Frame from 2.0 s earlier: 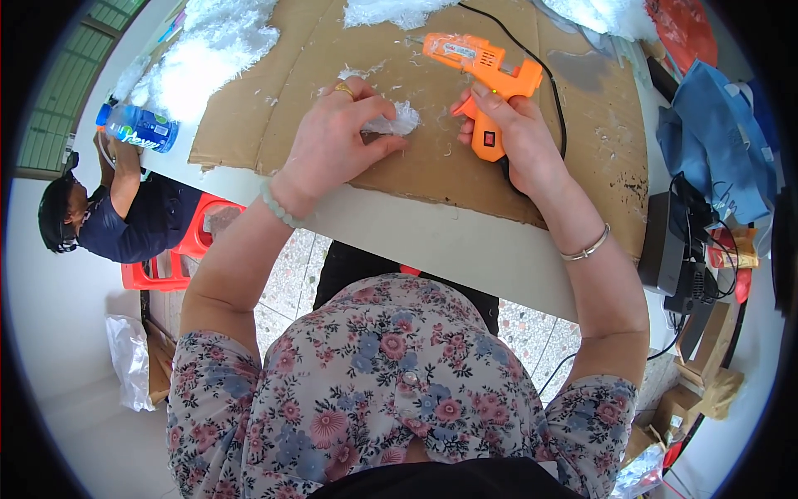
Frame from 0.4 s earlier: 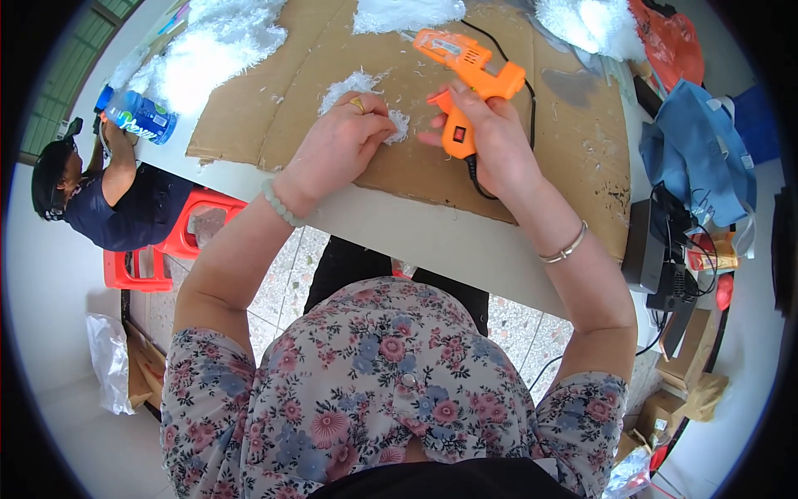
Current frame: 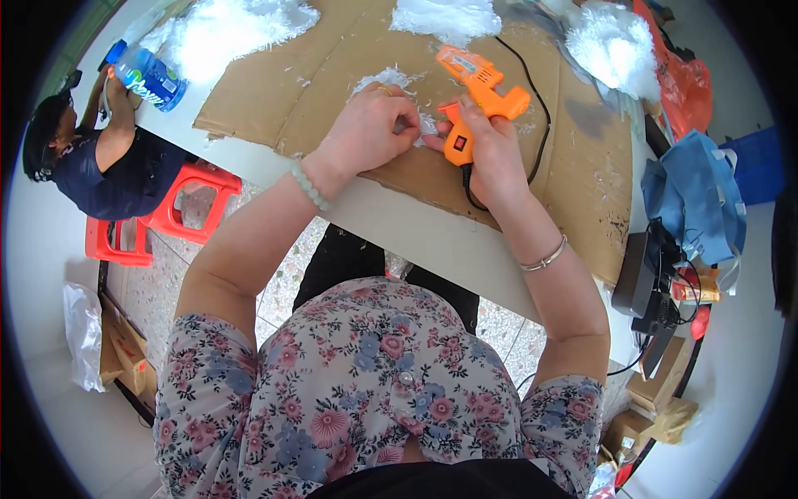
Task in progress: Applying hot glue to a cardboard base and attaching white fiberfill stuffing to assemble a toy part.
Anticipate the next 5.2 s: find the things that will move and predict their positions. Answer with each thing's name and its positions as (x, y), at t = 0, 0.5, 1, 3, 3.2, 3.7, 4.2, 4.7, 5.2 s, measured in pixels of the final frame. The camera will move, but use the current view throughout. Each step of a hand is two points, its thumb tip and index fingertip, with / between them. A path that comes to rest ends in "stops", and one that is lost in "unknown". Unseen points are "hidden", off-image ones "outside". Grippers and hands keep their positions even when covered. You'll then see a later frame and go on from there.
orange hot glue gun: (480, 94) (476, 94) (476, 97) (472, 95) (472, 99) (470, 97) (466, 97) (506, 100) (500, 101)
white furry fabric piece: (397, 97) (403, 101) (392, 106) (393, 113) (395, 119) (390, 108) (386, 113) (341, 55) outside
left hand: (409, 131)/(409, 125) (416, 133)/(411, 124) (345, 72)/(345, 75) (372, 101)/(392, 95) (372, 99)/(393, 99) (355, 71)/(352, 69) (371, 90)/(362, 84) (318, 37)/(325, 20) outside
right hand: (467, 97)/(450, 99) (460, 100)/(446, 96) (461, 104)/(447, 102) (457, 106)/(444, 106) (456, 111)/(444, 108) (455, 110)/(442, 107) (452, 111)/(438, 112) (489, 108)/(469, 101) (487, 119)/(474, 111)

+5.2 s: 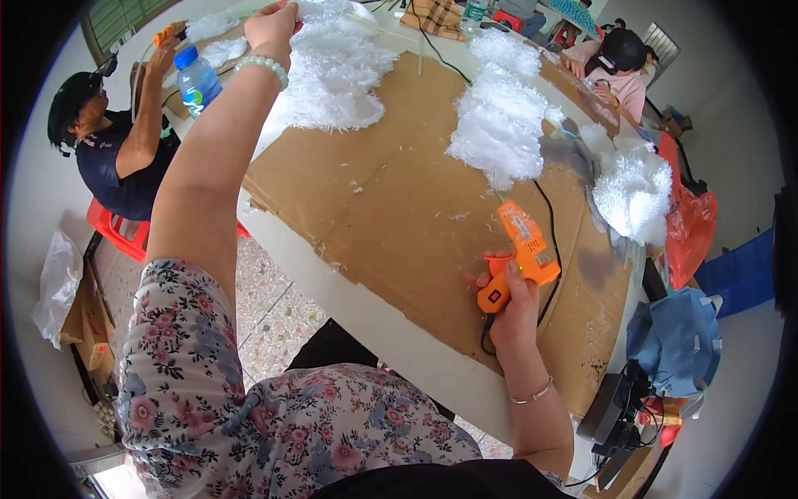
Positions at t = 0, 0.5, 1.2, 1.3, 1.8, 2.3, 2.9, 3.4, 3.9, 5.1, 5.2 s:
orange hot glue gun: (526, 252) (512, 249) (509, 244) (512, 244) (528, 240) (496, 292) stops
left hand: (293, 4)/(288, 5) (322, 59)/(318, 59) (398, 107)/(402, 113) (418, 128)/(427, 140) (476, 187)/(477, 202) (491, 213)/(484, 227) (490, 217)/(491, 232) (487, 204)/(484, 222) (486, 203)/(484, 221) (487, 207)/(483, 224) (483, 202)/(481, 218)
right hand: (510, 265)/(501, 253) (506, 263)/(491, 255) (498, 257)/(485, 249) (500, 253)/(487, 246) (519, 259)/(528, 248) (516, 303)/(523, 266) (504, 226)/(506, 220) (501, 212)/(502, 210) (535, 189)/(537, 188) (500, 218)/(501, 218) (499, 208)/(499, 208)

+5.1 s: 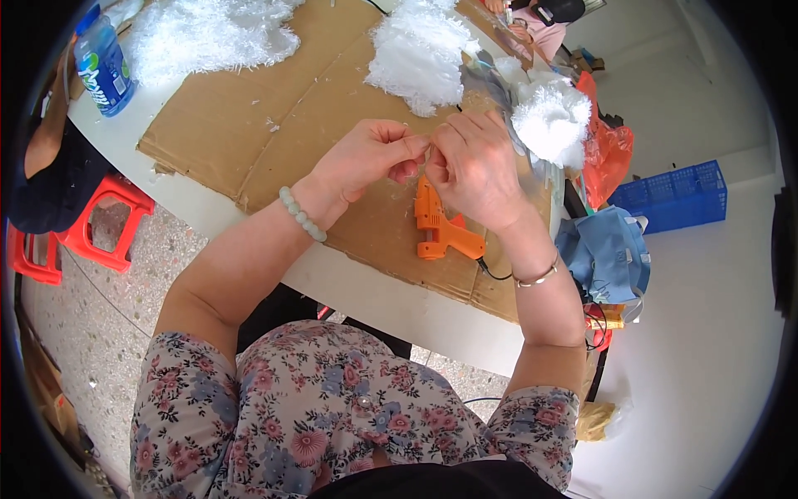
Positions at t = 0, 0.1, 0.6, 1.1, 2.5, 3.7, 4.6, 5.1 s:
orange hot glue gun: (436, 226) (436, 226) (436, 226) (436, 226) (436, 226) (453, 225) (504, 206) (550, 212)
white furry fabric piece: hidden hidden hidden hidden (405, 77) (389, 103) (378, 206) (378, 206)
left hand: (426, 140)/(421, 157) (420, 135)/(417, 151) (422, 139)/(426, 151) (427, 139)/(436, 128) (381, 75)/(365, 55) (404, 102)/(392, 94) (370, 195)/(366, 172) (379, 151)/(379, 146)
right hand: (442, 151)/(447, 152) (438, 140)/(441, 142) (488, 120)/(487, 131) (436, 125)/(427, 135) (428, 53)/(422, 52) (466, 240)/(467, 217) (501, 212)/(471, 193) (540, 222)/(520, 193)

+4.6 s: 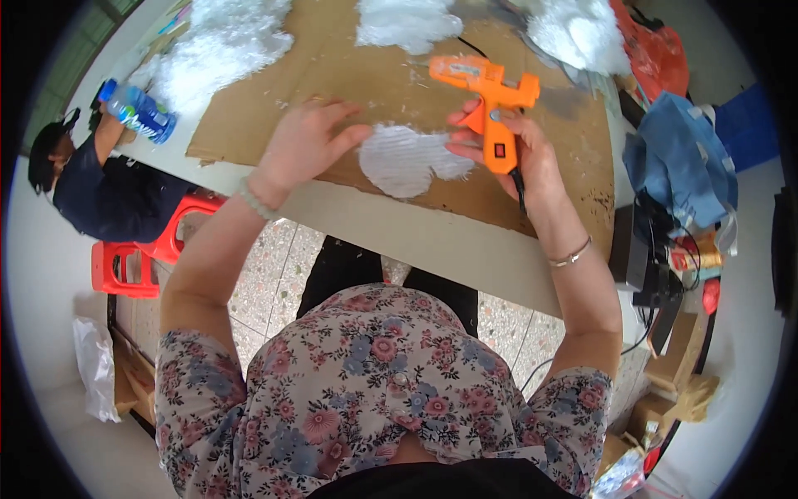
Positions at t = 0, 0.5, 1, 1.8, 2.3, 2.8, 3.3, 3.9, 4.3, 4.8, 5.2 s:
orange hot glue gun: (491, 95) (552, 84) (655, 136) (635, 138) (633, 115) (574, 92) (575, 102) (563, 101) (550, 98) (560, 105) (558, 104)
clear plastic sheet: hidden hidden (573, 106) (566, 100) (563, 116) (512, 111) (518, 140) (510, 138) (499, 140) (504, 136) (498, 132)
left hand: (367, 135)/(361, 117) (374, 96)/(376, 93) (508, 67)/(502, 61) (547, 87)/(541, 84) (536, 119)/(543, 113) (500, 93)/(504, 105) (500, 114)/(505, 146) (499, 114)/(500, 137) (502, 123)/(503, 127) (500, 147)/(498, 126) (480, 135)/(483, 127)
right hand: (511, 115)/(474, 106) (565, 115)/(531, 89) (641, 124)/(631, 114) (611, 126)/(611, 121) (599, 111)/(601, 103) (545, 121)/(539, 96) (556, 119)/(527, 97) (552, 130)/(520, 105) (542, 129)/(520, 105) (523, 123)/(516, 99) (531, 116)/(516, 99)

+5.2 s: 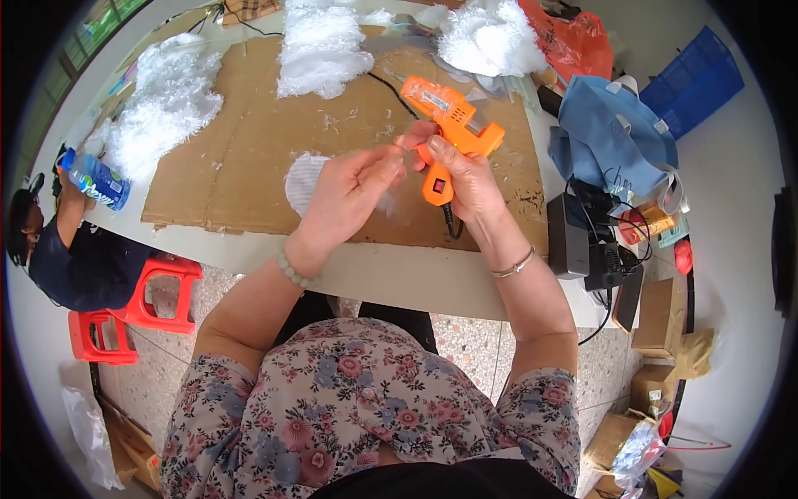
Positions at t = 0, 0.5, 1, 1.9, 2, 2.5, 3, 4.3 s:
orange hot glue gun: (449, 126) (505, 108) (542, 106) (431, 142) (418, 148) (420, 156) (417, 152) (407, 163)
clear plastic sheet: (401, 162) (341, 123) (353, 186) (373, 186) (370, 187) (338, 186) stops
left hand: (391, 165)/(396, 155) (347, 114)/(334, 99) (336, 198)/(343, 167) (354, 203)/(362, 184) (353, 202)/(362, 182) (287, 177)/(290, 169) (329, 239)/(327, 222) (333, 251)/(330, 229)
right hand: (432, 139)/(420, 125) (480, 110)/(483, 104) (523, 97)/(525, 96) (417, 149)/(403, 144) (404, 156)/(392, 151) (404, 163)/(394, 159) (401, 159)/(391, 159) (393, 174)/(379, 171)

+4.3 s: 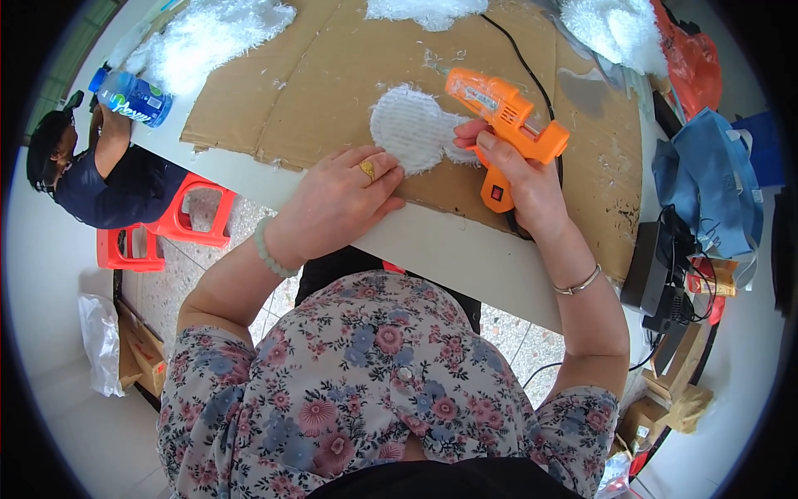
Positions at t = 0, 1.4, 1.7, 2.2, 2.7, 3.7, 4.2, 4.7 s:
orange hot glue gun: (506, 125) (576, 190) (577, 202) (571, 198) (568, 194) (528, 157) (546, 167) (524, 155)
left hand: (395, 203)/(397, 178) (416, 237)/(434, 190) (408, 255)/(434, 205) (405, 252)/(429, 203) (404, 254)/(429, 206) (411, 254)/(430, 210) stops
right hand: (488, 134)/(470, 125) (562, 228)/(557, 188) (561, 242)/(566, 210) (556, 235)/(566, 213) (550, 226)/(564, 207) (521, 196)/(535, 175) (534, 211)/(553, 183) (515, 191)/(536, 166)

